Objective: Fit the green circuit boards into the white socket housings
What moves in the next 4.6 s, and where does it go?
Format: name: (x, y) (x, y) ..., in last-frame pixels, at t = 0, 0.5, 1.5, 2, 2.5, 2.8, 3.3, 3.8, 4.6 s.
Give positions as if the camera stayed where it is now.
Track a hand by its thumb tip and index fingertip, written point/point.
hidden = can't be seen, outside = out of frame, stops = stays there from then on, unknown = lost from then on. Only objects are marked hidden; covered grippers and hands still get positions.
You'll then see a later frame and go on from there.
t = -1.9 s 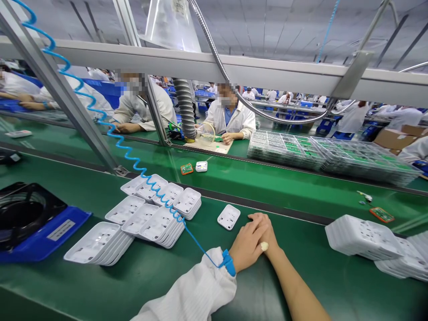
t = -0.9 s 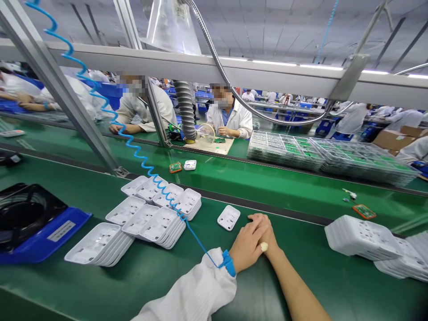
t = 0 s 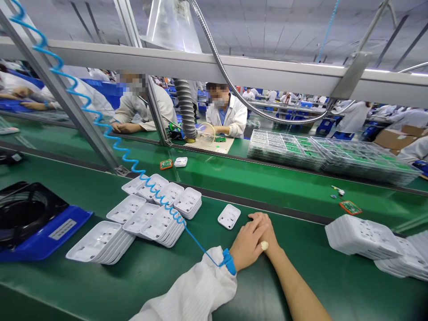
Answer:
green circuit board with orange rim and wires: (350, 208) (350, 208) (350, 208) (306, 196) (284, 220) (263, 243) (257, 270) (257, 264) (254, 271)
left hand: (265, 245)/(270, 225) (266, 245)/(270, 226) (264, 243)/(266, 221) (259, 237)/(258, 219) (257, 232)/(258, 219) (251, 227)/(254, 222) (256, 237)/(250, 236) (256, 241)/(259, 239) (258, 243)/(261, 245)
right hand: (250, 224)/(249, 217) (250, 224)/(248, 216) (254, 222)/(251, 216) (306, 199)/(311, 196) unknown

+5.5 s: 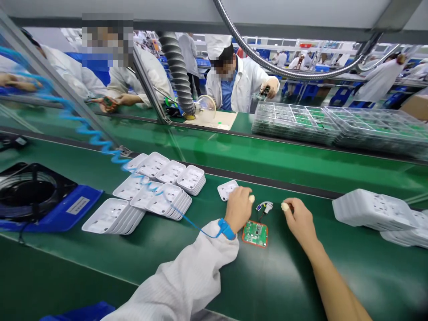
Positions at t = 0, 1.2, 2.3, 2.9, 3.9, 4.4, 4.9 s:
green circuit board with orange rim and wires: (255, 234) (270, 232) (286, 220) (284, 219) (273, 206) (279, 206) (275, 217)
white socket housing: (228, 190) (262, 211) (261, 216) (260, 215) (256, 211) (262, 215) (264, 219)
left hand: (249, 198)/(251, 194) (254, 215)/(261, 196) (257, 205)/(260, 204) (256, 205)/(260, 204) (250, 200)/(255, 197) (250, 202)/(256, 198) (252, 203)/(259, 199)
right hand: (281, 206)/(280, 204) (273, 209)/(268, 204) (262, 215)/(259, 216) (264, 213)/(261, 215) (261, 216)/(261, 214) (260, 214)/(262, 217) (258, 216)/(265, 206)

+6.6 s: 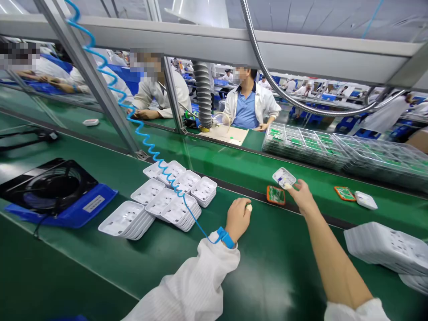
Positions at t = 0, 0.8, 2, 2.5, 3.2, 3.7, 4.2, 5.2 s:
green circuit board with orange rim and wires: (276, 195) (274, 177) stops
white socket housing: (204, 188) (205, 189) (243, 210) stops
left hand: (248, 207)/(252, 203) (224, 206)/(225, 199) (270, 235)/(279, 223) (267, 232)/(272, 231) stops
right hand: (283, 189)/(288, 184) (265, 221)/(262, 217) stops

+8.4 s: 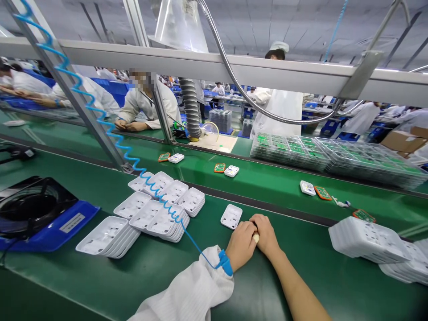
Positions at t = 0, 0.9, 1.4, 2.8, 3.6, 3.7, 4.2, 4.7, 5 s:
green circuit board with orange rim and wires: (364, 217) (364, 217) (364, 217) (271, 229) (274, 249) (273, 253) (280, 251) (269, 285) (259, 306)
left hand: (255, 236)/(259, 235) (255, 236)/(259, 232) (257, 241)/(259, 235) (182, 243)/(176, 219) outside (95, 247)/(86, 225) (271, 237)/(281, 233) (260, 254)/(256, 249) (250, 260)/(249, 258)
right hand: (255, 227)/(250, 225) (257, 226)/(251, 222) (294, 199)/(300, 193) (261, 229)/(257, 226) (263, 243)/(258, 237) (264, 249)/(259, 240) (288, 239)/(285, 233) (288, 246)/(283, 239) (281, 261)/(275, 254)

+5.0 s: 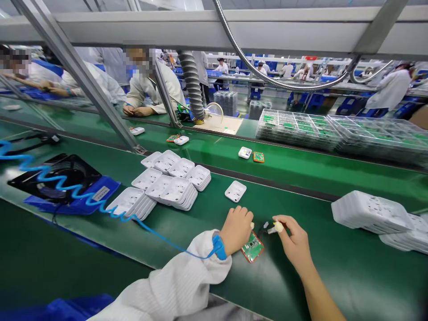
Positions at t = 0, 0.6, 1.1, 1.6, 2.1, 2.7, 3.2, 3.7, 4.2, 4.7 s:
white socket housing: (235, 191) (235, 191) (235, 191) (235, 191) (235, 191) (235, 191) (245, 199) (256, 217) (255, 220) (253, 219)
green circuit board with orange rim and wires: (252, 248) (252, 244) (251, 241) (253, 241) (255, 241) (254, 240) (255, 236) (262, 241) (263, 244) (262, 230)
left hand: (251, 226)/(250, 224) (260, 224)/(262, 224) (261, 223)/(263, 219) (260, 226)/(263, 224) (259, 226)/(262, 228) (243, 219)/(243, 220) (236, 197)/(240, 194) (248, 217)/(254, 202) (251, 217)/(255, 206) (248, 212)/(251, 209)
right hand: (279, 225)/(273, 221) (270, 227)/(265, 226) (269, 226)/(265, 225) (273, 225)/(267, 226) (272, 228)/(266, 229) (264, 213)/(268, 213) (262, 217)/(257, 213) (267, 217)/(259, 210) (264, 218)/(257, 213) (261, 216)/(259, 212)

